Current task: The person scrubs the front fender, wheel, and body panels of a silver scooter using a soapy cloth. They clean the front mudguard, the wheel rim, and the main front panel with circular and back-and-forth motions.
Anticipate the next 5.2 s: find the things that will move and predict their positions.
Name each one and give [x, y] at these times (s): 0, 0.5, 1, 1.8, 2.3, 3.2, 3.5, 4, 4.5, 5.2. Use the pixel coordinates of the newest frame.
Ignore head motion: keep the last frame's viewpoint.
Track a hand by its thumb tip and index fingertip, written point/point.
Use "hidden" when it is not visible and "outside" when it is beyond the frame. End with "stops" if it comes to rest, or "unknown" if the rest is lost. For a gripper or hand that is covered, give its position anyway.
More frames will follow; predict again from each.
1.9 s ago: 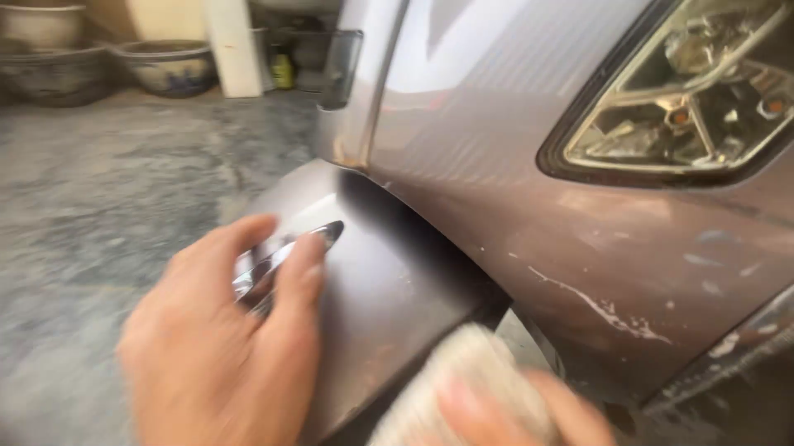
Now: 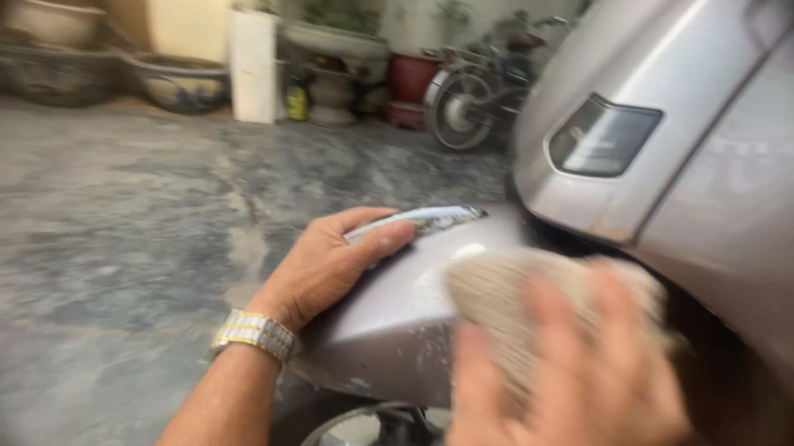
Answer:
beige soapy cloth: hidden [403, 262] [481, 316] [663, 416] [642, 427] [658, 439] [650, 424] [648, 398] [489, 265] [301, 258]
silver scooter front fender with wheel: [409, 297] [431, 312] [431, 293] [457, 320] [445, 321] [464, 316] [469, 309] [484, 311] [398, 283] [364, 264]
left hand: [405, 231]/[406, 229] [377, 211]/[408, 222] [372, 222]/[391, 207] [345, 318]/[346, 265] [320, 351]/[323, 269] [335, 335]/[340, 269] [350, 309]/[361, 258] [364, 263]/[335, 246] [312, 291]/[315, 264] [234, 215]/[297, 210]

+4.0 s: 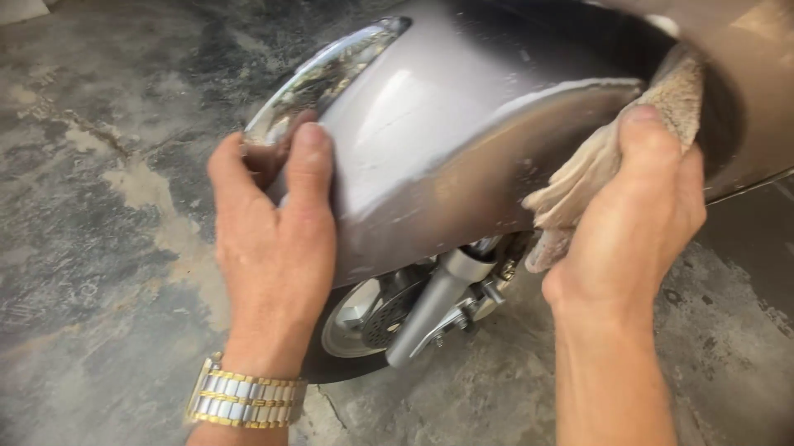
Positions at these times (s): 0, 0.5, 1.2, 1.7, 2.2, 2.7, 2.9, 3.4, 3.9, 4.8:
beige soapy cloth: [614, 155] [458, 80] [230, 167] [327, 193] [352, 86] [326, 125] [228, 233] [434, 223] [476, 101] [290, 89]
silver scooter front fender with wheel: [447, 142] [346, 150] [310, 142] [371, 139] [411, 156] [432, 158] [400, 158] [455, 136] [544, 168] [427, 109]
left hand: [305, 143]/[254, 140] [261, 200]/[242, 170] [96, 147]/[179, 110] [360, 235]/[339, 108] outside [381, 159]/[308, 23] [265, 204]/[189, 161] [499, 256]/[463, 84] [534, 129]/[415, 19] [328, 103]/[277, 20]
right hand: [631, 121]/[629, 117] [415, 103]/[499, 67] [220, 226]/[240, 130] [315, 304]/[350, 113] [470, 159]/[598, 51] [475, 167]/[609, 52] [466, 167]/[593, 58] [527, 171]/[605, 56] [716, 113]/[624, 53] [421, 159]/[454, 86]

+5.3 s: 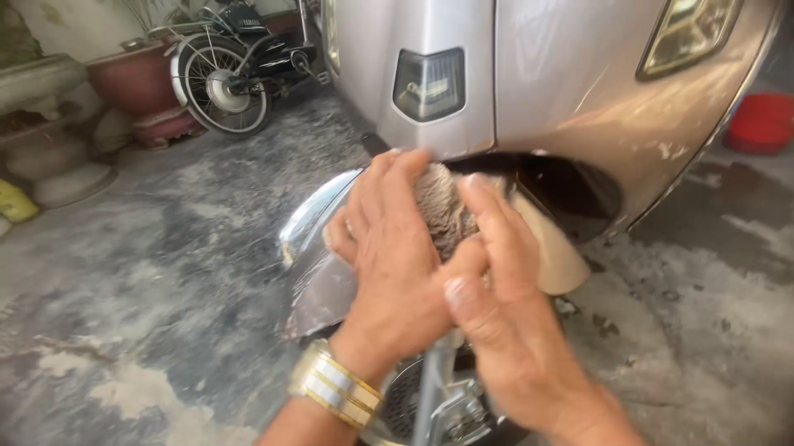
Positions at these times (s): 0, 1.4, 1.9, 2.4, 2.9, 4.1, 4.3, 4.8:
beige soapy cloth: [442, 208] [547, 229] [506, 220] [516, 269] [541, 248] [551, 239] [530, 225] [518, 223]
silver scooter front fender with wheel: [409, 242] [418, 245] [413, 245] [403, 291] [411, 265] [408, 242] stops
left hand: [471, 251]/[421, 169] [369, 319]/[308, 266] [368, 326]/[314, 270] [362, 319]/[327, 287] [367, 327]/[314, 274] stops
right hand: [466, 270]/[476, 188] [539, 218]/[567, 191] [519, 232]/[541, 179] [543, 231]/[553, 225] [551, 214]/[556, 192] [569, 224]/[559, 219] [552, 231]/[549, 210] [531, 220]/[545, 204]

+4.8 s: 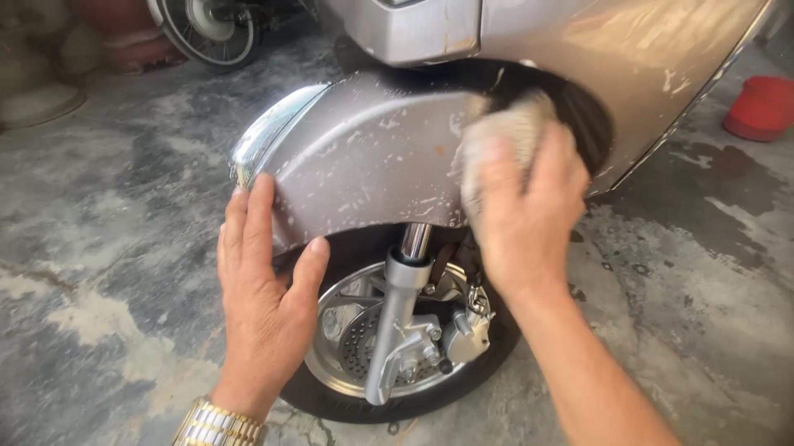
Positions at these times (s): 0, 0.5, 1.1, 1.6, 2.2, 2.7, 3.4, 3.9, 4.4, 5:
beige soapy cloth: [502, 146] [544, 168] [545, 160] [496, 153] [492, 176] [538, 172] [550, 185] [536, 289] [511, 303] [497, 362]
silver scooter front fender with wheel: [378, 159] [382, 162] [384, 165] [372, 161] [373, 162] [374, 160] [383, 171] [421, 245] [407, 242] [407, 242]
left hand: [321, 243]/[267, 176] [322, 250]/[257, 183] [336, 253]/[258, 187] [339, 259]/[262, 184] [325, 263]/[252, 187] [307, 259]/[239, 197] [299, 281]/[278, 282] [425, 285]/[390, 238] [454, 366]/[480, 323] [525, 374]/[518, 326]
right hand: [515, 138]/[536, 129] [554, 141]/[552, 148] [564, 134]/[553, 141] [517, 158]/[539, 128] [497, 184]/[541, 157] [551, 161]/[561, 148] [579, 160]/[564, 153] [566, 265]/[571, 236] [499, 329]/[539, 307] [465, 365]/[500, 356]

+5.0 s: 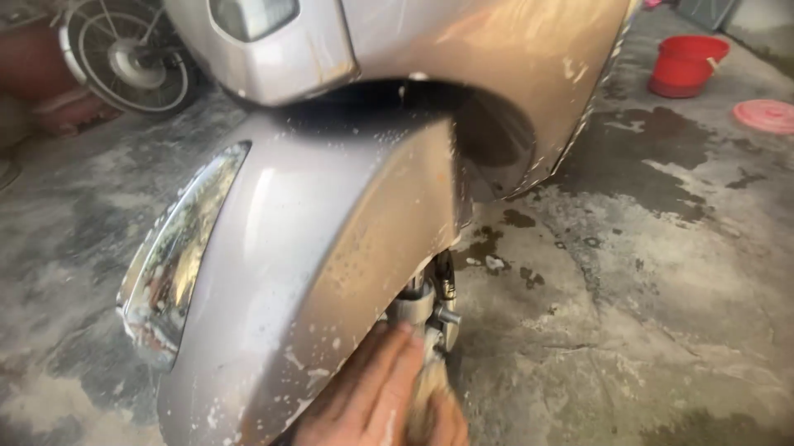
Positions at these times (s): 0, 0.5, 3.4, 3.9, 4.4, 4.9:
beige soapy cloth: [431, 378] [435, 341] [366, 192] [346, 264] [324, 225] [306, 264]
silver scooter front fender with wheel: [304, 273] [304, 273] [277, 242] [392, 227] [470, 217] [461, 260]
left hand: [429, 397]/[419, 346] [388, 358]/[390, 320] [208, 342]/[116, 325] unknown
right hand: [398, 388]/[434, 371] [418, 373]/[454, 329] [361, 200]/[359, 177] [352, 294]/[350, 230] [564, 215]/[566, 164] [534, 282]/[536, 190]

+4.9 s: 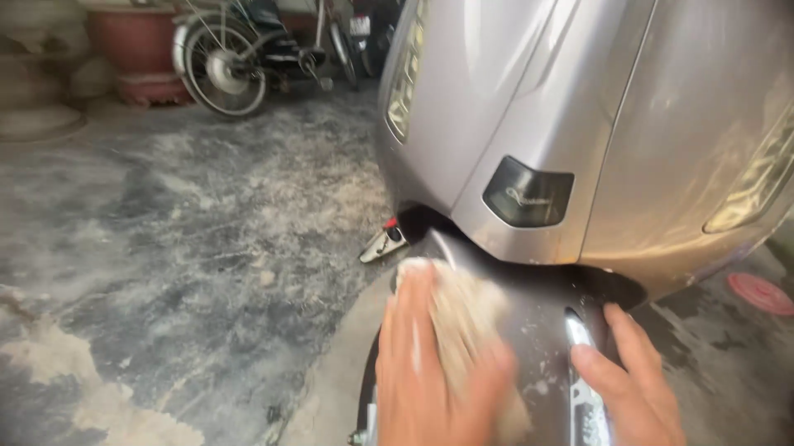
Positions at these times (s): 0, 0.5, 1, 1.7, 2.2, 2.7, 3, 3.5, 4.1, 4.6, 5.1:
beige soapy cloth: [465, 334] [466, 302] [418, 250] [410, 236] [455, 309] [478, 296] [477, 314] [523, 395] [511, 344] [441, 263] [439, 300]
silver scooter front fender with wheel: [521, 353] [525, 385] [489, 368] [469, 357] [491, 363] [521, 364] [508, 366] [518, 376] [509, 374] [507, 376] [497, 372]
left hand: [492, 337]/[422, 268] [497, 321]/[445, 261] [429, 242]/[406, 222] [436, 246]/[404, 210] [487, 313]/[429, 242] [484, 317]/[445, 246] [512, 371]/[482, 290] outside/[587, 427] outside/[567, 366] [436, 272]/[421, 239] [447, 295]/[415, 251]
right hand: [588, 389]/[598, 326] [587, 355]/[620, 317] [564, 321]/[598, 302] [538, 291]/[585, 293] [569, 306]/[597, 296] [583, 311]/[604, 298] [584, 321]/[609, 305] [586, 326]/[610, 294] [596, 327]/[610, 299] [583, 320]/[606, 297] [583, 305]/[603, 295]

